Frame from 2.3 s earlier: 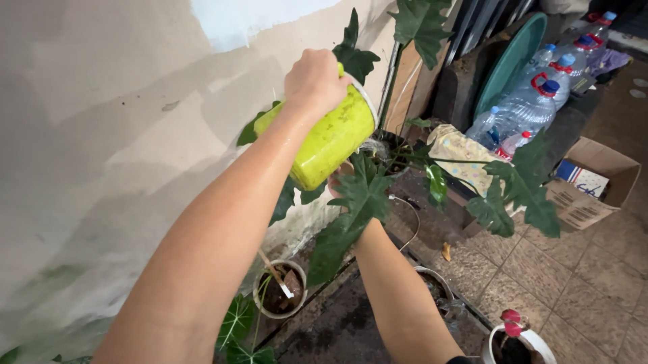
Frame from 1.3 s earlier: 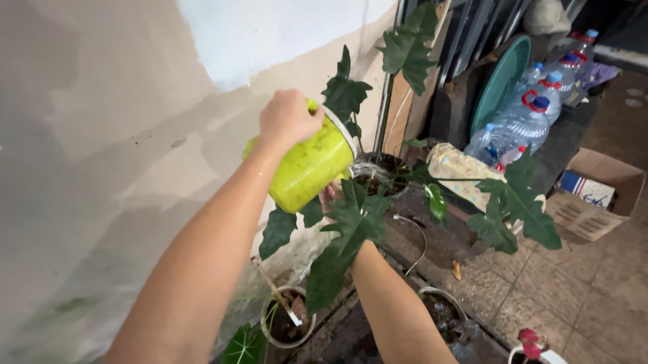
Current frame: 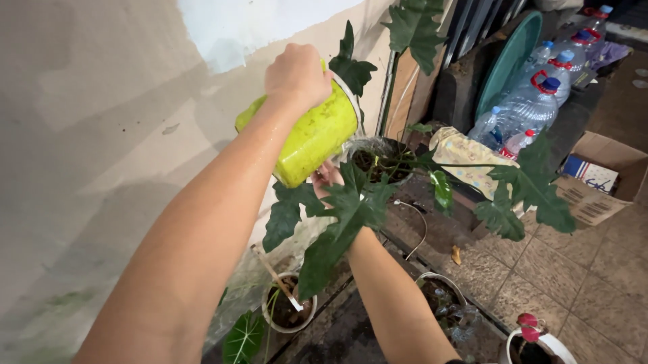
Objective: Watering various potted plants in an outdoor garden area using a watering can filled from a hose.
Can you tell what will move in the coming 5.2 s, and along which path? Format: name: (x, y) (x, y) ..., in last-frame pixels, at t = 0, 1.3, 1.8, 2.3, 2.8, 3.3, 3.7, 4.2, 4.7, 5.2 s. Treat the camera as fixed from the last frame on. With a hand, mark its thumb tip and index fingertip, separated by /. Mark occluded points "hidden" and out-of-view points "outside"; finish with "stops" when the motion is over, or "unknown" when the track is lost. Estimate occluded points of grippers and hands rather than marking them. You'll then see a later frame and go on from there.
lime green watering can with white top: (307, 128) (300, 129) (305, 117) (302, 120) (294, 129) (278, 182) (168, 353) outside hidden hidden
left hand: (330, 76)/(310, 74) (329, 81)/(311, 75) (338, 68)/(319, 60) (334, 71)/(320, 62) (320, 79)/(305, 72) (241, 147)/(238, 155) outside outside unknown
right hand: (326, 165)/(320, 153) (316, 170)/(310, 159) (317, 155)/(313, 150) (312, 158)/(311, 152) (314, 160)/(308, 158) (327, 169)/(326, 158) (210, 263)/(204, 247) outside unknown

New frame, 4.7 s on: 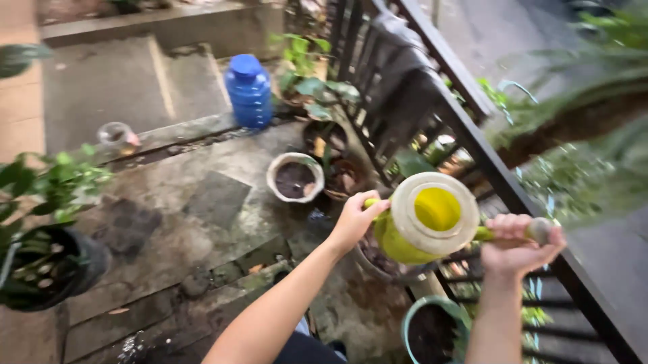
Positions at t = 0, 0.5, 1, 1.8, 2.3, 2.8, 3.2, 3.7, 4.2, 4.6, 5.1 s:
lime green watering can with white top: (426, 219) (286, 115) (179, 23) outside outside outside outside outside outside (453, 3) (504, 34)
left hand: (388, 204)/(377, 215) (248, 118)/(244, 129) (141, 24)/(140, 35) outside outside outside outside outside outside outside (509, 30)/(504, 29)
right hand: (560, 234)/(519, 239) (378, 80)/(357, 103) outside outside outside outside outside outside (412, 5)/(412, 7) (462, 10)/(463, 11) (508, 42)/(507, 43)

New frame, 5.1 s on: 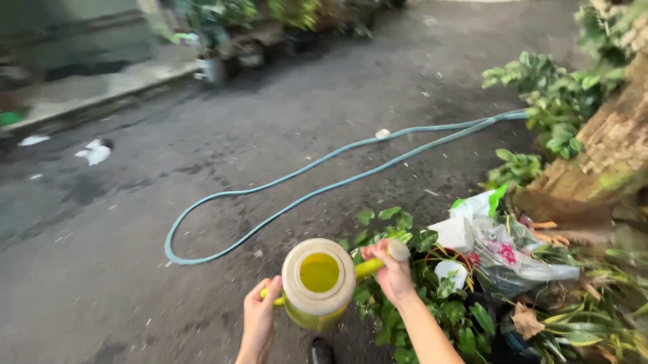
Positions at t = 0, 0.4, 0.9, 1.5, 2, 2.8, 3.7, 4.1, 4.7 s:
lime green watering can with white top: (318, 283) (320, 153) (384, 65) (436, 18) (471, 8) (530, 8) (592, 16) (624, 18) outside
left hand: (278, 280)/(278, 297) (294, 160)/(299, 165) (369, 79)/(368, 84) (428, 31)/(427, 33) (463, 22)/(464, 23) (525, 14)/(525, 15) (583, 25)/(582, 28) (612, 31)/(612, 33) (645, 47)/(644, 47)
right hand: (376, 250)/(378, 249) (366, 148)/(371, 149) (427, 81)/(421, 89) (463, 34)/(458, 40) (491, 24)/(490, 27) (541, 26)/(543, 30) (595, 33)/(595, 38) (619, 29)/(623, 36) (647, 49)/outside

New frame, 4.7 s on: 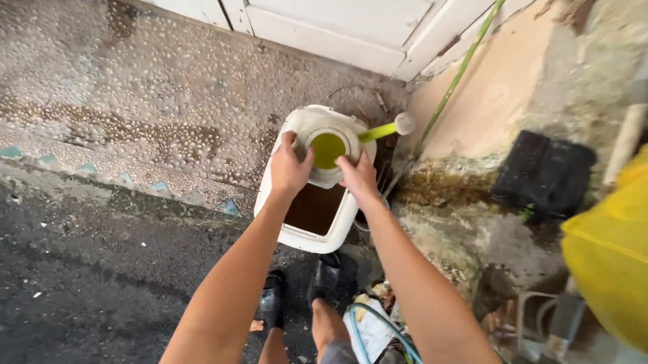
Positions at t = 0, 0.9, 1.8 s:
lime green watering can with white top: (327, 152) (345, 184) hidden
left hand: (313, 147)/(293, 134) outside outside/(395, 363)
right hand: (338, 158)/(352, 142) outside outside/(432, 363)

